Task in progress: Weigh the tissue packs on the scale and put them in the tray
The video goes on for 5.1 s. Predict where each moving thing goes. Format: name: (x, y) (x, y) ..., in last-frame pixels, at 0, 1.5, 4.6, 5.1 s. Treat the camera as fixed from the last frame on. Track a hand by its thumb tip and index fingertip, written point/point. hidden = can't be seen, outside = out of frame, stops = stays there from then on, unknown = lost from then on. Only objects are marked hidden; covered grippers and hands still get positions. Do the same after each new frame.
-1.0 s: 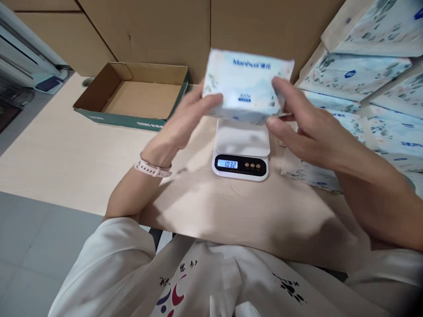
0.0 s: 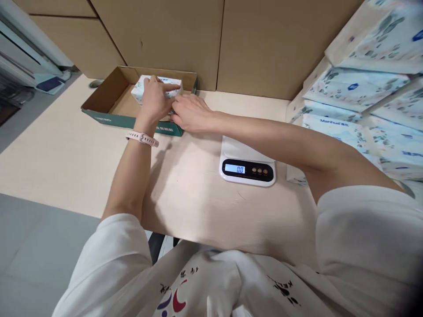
white floral Manhua tissue pack: (157, 90) (127, 83) stops
white floral Manhua tissue pack: hidden (341, 171) (261, 125) (261, 125)
left hand: (190, 82)/(179, 90) (380, 191)/(350, 147) (214, 122)/(217, 122) (214, 122)/(217, 122)
right hand: (171, 114)/(176, 114) (362, 196)/(368, 165) (296, 151)/(285, 131) (296, 149)/(283, 132)

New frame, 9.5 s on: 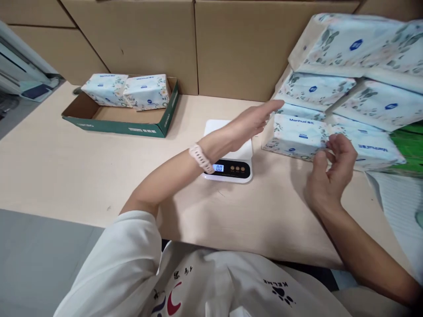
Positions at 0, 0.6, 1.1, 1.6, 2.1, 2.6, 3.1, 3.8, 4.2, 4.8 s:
white floral Manhua tissue pack: (297, 137) (304, 123) (239, 129) stops
left hand: (285, 99)/(283, 111) (293, 111)/(292, 110) (216, 124)/(219, 129) (187, 128)/(190, 127) (187, 128)/(191, 127) (189, 129)/(191, 127) stops
right hand: (318, 155)/(336, 133) (313, 147)/(317, 131) (266, 144)/(262, 127) (285, 133)/(272, 131) (282, 132)/(268, 130) (281, 135)/(266, 132) (282, 134)/(268, 132) (278, 137)/(264, 139) (276, 137)/(264, 139) (276, 139)/(265, 148)

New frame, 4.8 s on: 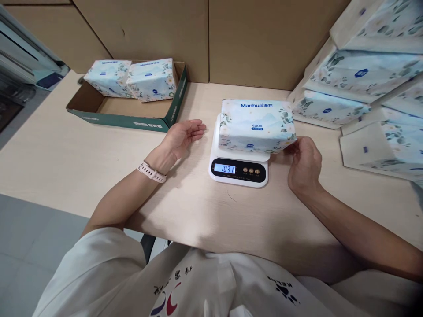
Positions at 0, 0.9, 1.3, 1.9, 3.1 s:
white floral Manhua tissue pack: (256, 125) (256, 125) (256, 125) (256, 125) (125, 68)
left hand: (198, 127)/(201, 124) (199, 127)/(202, 124) (199, 127)/(202, 124) (200, 127)/(202, 124) (84, 51)/(104, 56)
right hand: (300, 138)/(284, 147) (299, 139)/(283, 147) (300, 138)/(283, 147) (301, 138)/(283, 146) (150, 68)/(156, 79)

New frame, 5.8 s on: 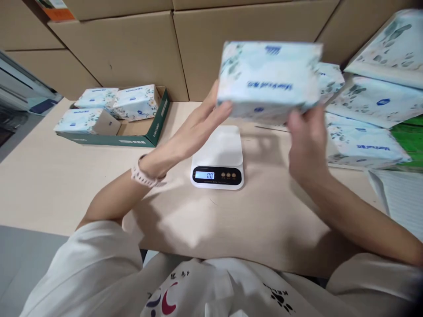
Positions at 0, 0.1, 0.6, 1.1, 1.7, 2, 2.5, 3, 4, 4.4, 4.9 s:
white floral Manhua tissue pack: (270, 79) (237, 110) (221, 136) stops
right hand: (291, 109)/(289, 97) (258, 133)/(258, 118) (269, 142)/(258, 135) (258, 144)/(253, 143) (256, 145)/(252, 145) (255, 146)/(253, 145) (252, 147)/(253, 145) stops

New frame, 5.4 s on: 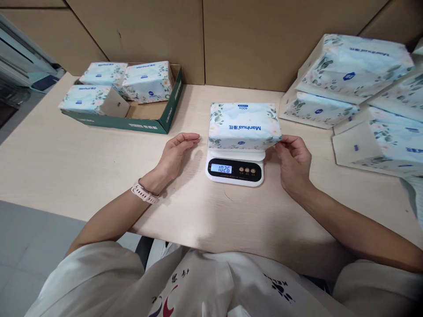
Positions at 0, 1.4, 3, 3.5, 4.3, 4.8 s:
white floral Manhua tissue pack: (244, 125) (177, 77) (135, 101) stops
white floral Manhua tissue pack: (383, 144) (383, 144) (383, 144) (366, 156) (245, 123) (243, 124)
left hand: (195, 142)/(197, 137) (153, 108)/(151, 69) (246, 119)/(254, 114) (375, 116)/(380, 146) (230, 118)/(241, 120) (182, 131)/(184, 129)
right hand: (273, 143)/(274, 139) (221, 95)/(216, 101) unknown

